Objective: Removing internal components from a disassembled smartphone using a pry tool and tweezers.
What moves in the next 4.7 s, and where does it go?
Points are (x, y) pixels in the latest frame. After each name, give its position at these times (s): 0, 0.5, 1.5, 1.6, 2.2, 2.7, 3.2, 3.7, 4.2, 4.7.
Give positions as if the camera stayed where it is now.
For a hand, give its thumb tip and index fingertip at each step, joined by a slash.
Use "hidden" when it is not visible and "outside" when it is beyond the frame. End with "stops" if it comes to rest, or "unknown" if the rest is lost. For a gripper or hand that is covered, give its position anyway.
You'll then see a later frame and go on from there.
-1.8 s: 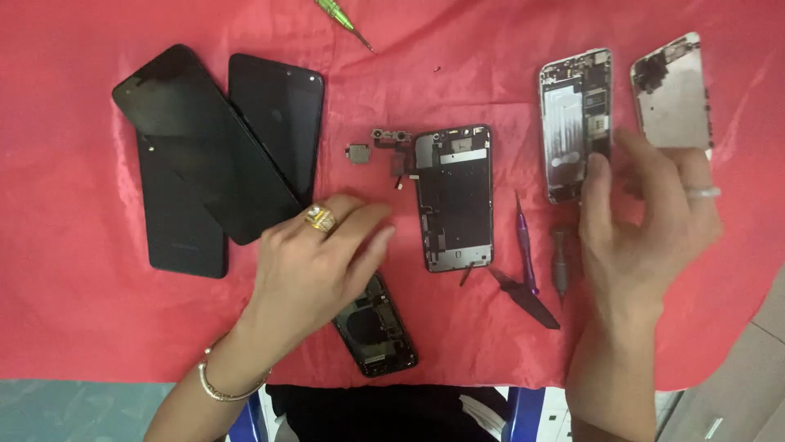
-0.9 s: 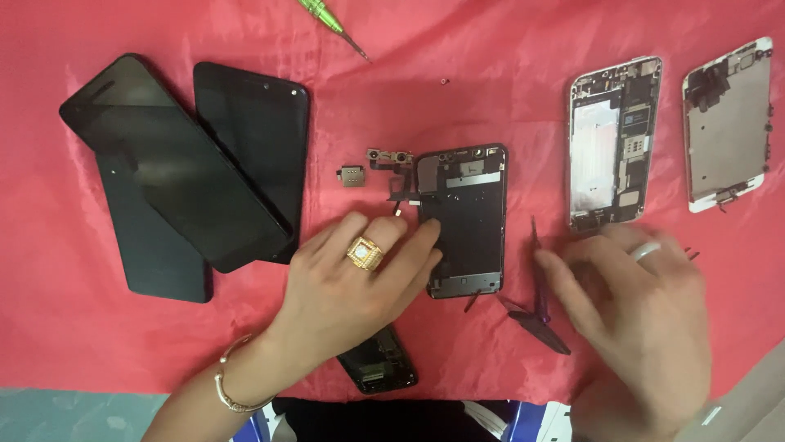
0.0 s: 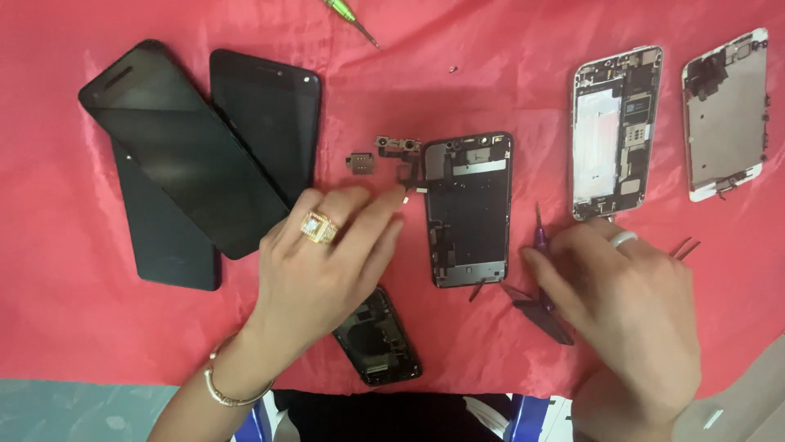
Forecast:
front camera module with flex cables: (401, 157) (401, 157) (407, 161) (405, 164) (394, 188) (385, 201) stops
left hand: (392, 205)/(397, 193) (393, 196)/(389, 199) (387, 182)/(389, 185) (386, 185)/(387, 183) (391, 228)/(384, 228) (366, 257)/(363, 256) (360, 258)/(358, 252) (355, 257)/(356, 255) (350, 256)/(353, 259) (352, 257)/(350, 263)
right hand: (531, 253)/(564, 257) (534, 251)/(558, 244) (483, 297)/(500, 293) (483, 300)/(501, 294) (490, 298)/(498, 300) (489, 285)/(498, 289) (488, 273)/(501, 294) (497, 249)/(499, 274) (478, 237)/(477, 257) (470, 263)/(486, 285)

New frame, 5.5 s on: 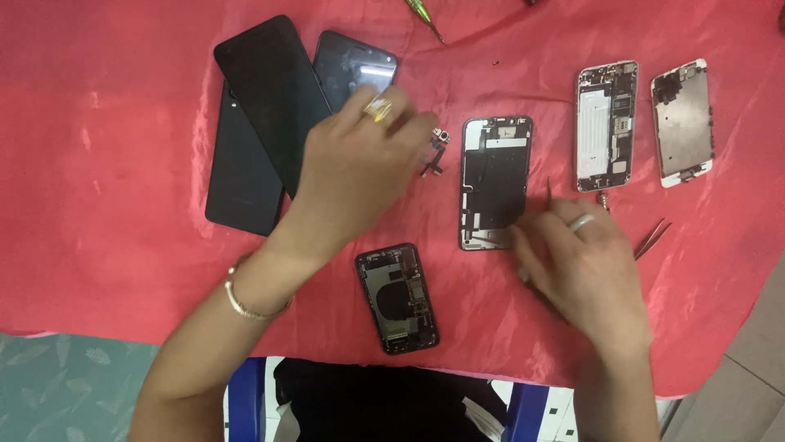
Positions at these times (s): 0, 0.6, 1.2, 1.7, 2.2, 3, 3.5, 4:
left hand: (415, 121)/(419, 133) (410, 136)/(401, 113) (413, 105)/(408, 109) (411, 113)/(430, 122) (475, 110)/(459, 122) (516, 160)/(522, 159) (470, 223)/(470, 216) (509, 341)/(539, 336)
right hand: (518, 227)/(534, 243) (532, 208)/(540, 205) (561, 209)/(567, 193) (590, 208)/(592, 200) (599, 206)/(600, 201) (596, 204)/(597, 199) (584, 225)/(595, 224) (564, 304)/(582, 288)

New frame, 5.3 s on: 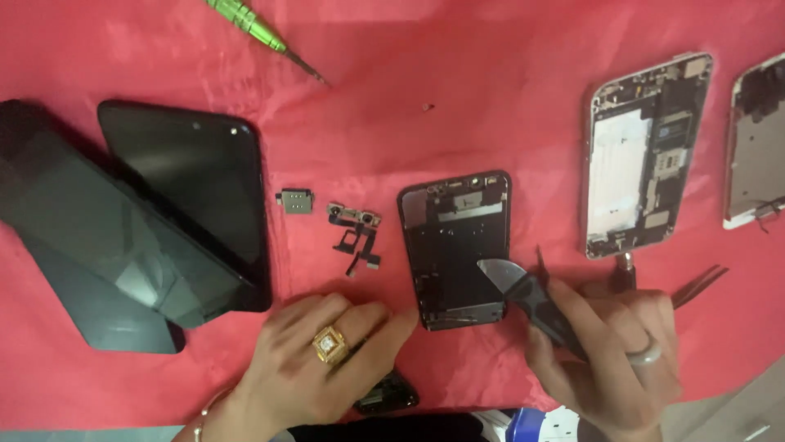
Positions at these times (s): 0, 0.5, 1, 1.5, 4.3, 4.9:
black pry tool with metal blade: (534, 303) (522, 301) (521, 300) (519, 297) (496, 343) (473, 369)
black phone chassis with charging coil: (386, 393) (386, 393) (386, 393) (386, 393) (386, 393) (367, 394)
left hand: (382, 329)/(410, 314) (358, 321)/(399, 310) (362, 320)/(399, 306) (369, 320)/(398, 309) outside (347, 395)/(345, 390)
right hand: (545, 309)/(558, 291) (534, 303)/(544, 280) (531, 308)/(544, 277) (527, 302)/(542, 272) (492, 371)/(503, 368) (461, 411)/(462, 413)

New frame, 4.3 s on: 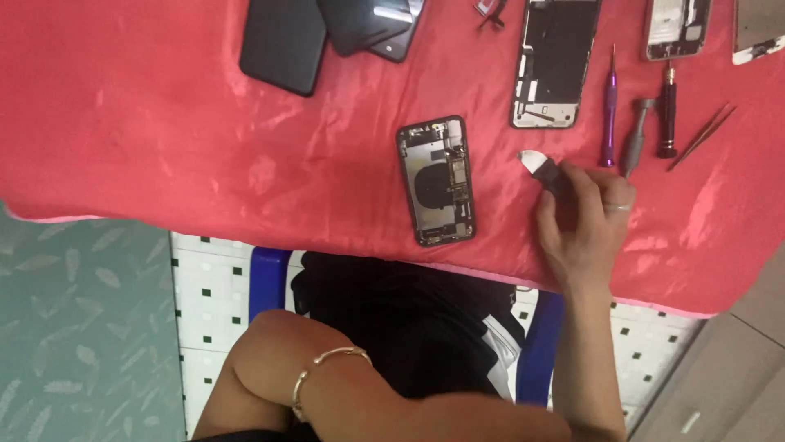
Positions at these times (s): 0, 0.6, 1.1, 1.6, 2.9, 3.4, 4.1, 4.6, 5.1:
black pry tool with metal blade: (549, 176) (539, 177) (544, 185) (526, 189) (478, 184) (481, 190) (483, 189) (485, 190) (467, 190)
left hand: (484, 385)/(488, 367) (443, 153)/(443, 147) (447, 156)/(447, 146) (439, 179)/(453, 160) (429, 180)/(444, 167) (432, 175)/(437, 167) (437, 159)/(435, 156) (437, 158)/(434, 153) (437, 160)/(437, 150)
right hand: (547, 191)/(565, 166) (525, 204)/(535, 183) (572, 198)/(590, 181) (519, 201)/(536, 178) (476, 201)/(491, 176) (477, 204)/(494, 183) (478, 203)/(495, 180) (476, 205)/(494, 181) (461, 206)/(480, 184)

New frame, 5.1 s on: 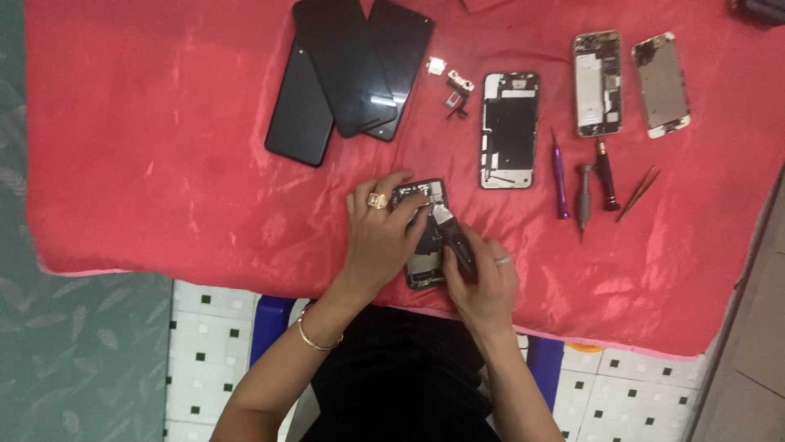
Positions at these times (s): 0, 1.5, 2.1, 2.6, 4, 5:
black pry tool with metal blade: (453, 235) (451, 233) (458, 237) (508, 245) stops
black phone chassis with charging coil: (423, 235) (425, 237) (427, 238) (428, 236) (429, 244) (411, 245)
black screwdriver: (606, 176) (606, 176) (606, 176) (606, 176) (606, 176) (628, 194)
left hand: (425, 208)/(425, 200) (431, 196)/(444, 188) (444, 189)/(445, 193) (449, 135)/(447, 134) (434, 238)/(427, 208) (377, 208)/(442, 206)
right hand: (448, 248)/(463, 229) (445, 248)/(460, 228) (452, 250)/(467, 230) (505, 255)/(520, 235) (470, 268)/(473, 247) (635, 221)/(636, 204)

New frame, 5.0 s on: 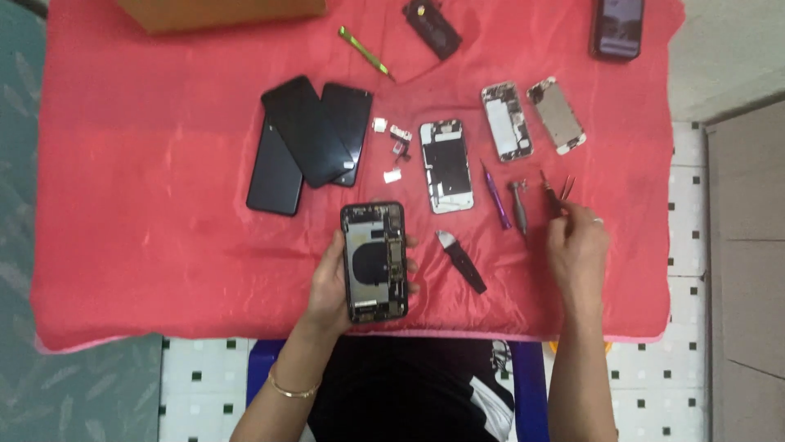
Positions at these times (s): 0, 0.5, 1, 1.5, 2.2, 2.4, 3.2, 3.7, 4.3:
black phone chassis with charging coil: (374, 262) (370, 261) (364, 262) (361, 261) (354, 264) (354, 265) (355, 263) (352, 263) (360, 259)
black screwdriver: (553, 199) (564, 205) (541, 186) (558, 185) (536, 193) (532, 197) (518, 200) (500, 206) (482, 209)
tiny silver bracket: (524, 184) (524, 184) (524, 184) (532, 178) hidden hidden (489, 208) (471, 212) (457, 212)
left hand: (339, 232)/(394, 224) (335, 229)/(390, 217) (334, 231)/(386, 220) (329, 231)/(381, 219) (320, 233)/(374, 223) (321, 234)/(375, 224) (321, 231)/(374, 221) (318, 230)/(371, 221) (327, 226)/(381, 219)
right hand: (559, 218)/(558, 205) (555, 216)/(561, 207) (515, 191)/(525, 185) (528, 186)/(528, 190) (509, 195)/(509, 203) (507, 199)/(506, 204) (492, 208)/(489, 211) (476, 212)/(472, 215) (458, 212)/(458, 215)

